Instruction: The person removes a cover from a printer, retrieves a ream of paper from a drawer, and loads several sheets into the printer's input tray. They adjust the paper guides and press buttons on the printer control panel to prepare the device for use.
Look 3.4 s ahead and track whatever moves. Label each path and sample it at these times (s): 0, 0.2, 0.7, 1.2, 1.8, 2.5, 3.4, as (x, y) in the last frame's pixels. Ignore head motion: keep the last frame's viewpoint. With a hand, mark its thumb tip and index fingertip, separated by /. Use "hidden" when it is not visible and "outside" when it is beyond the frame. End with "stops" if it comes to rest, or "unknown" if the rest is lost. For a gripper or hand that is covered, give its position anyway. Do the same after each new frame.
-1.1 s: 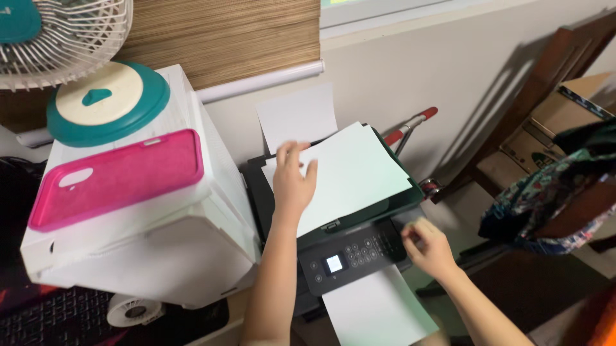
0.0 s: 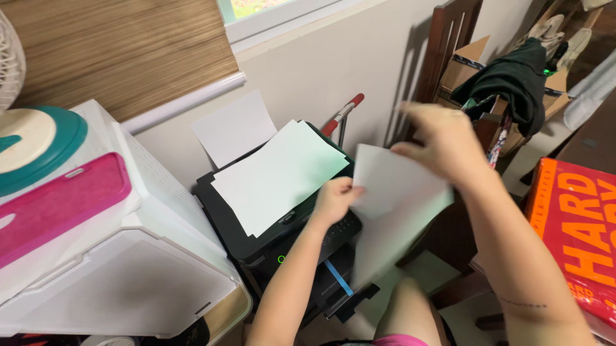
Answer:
white sheet of paper: (395, 207) (359, 187) (285, 189) (313, 171) (277, 182) stops
left hand: (363, 189)/(361, 189) (332, 169)/(334, 174) (305, 155)/(306, 155) (264, 139)/(265, 130) (270, 195)/(247, 183) (268, 194)/(250, 180) (247, 191)/(230, 181)
right hand: (398, 149)/(404, 108) (448, 129)/(422, 104) (333, 267)/(337, 187) (339, 180)/(341, 181) (302, 178)/(308, 164) (339, 240)/(324, 233) (330, 176)/(332, 151)

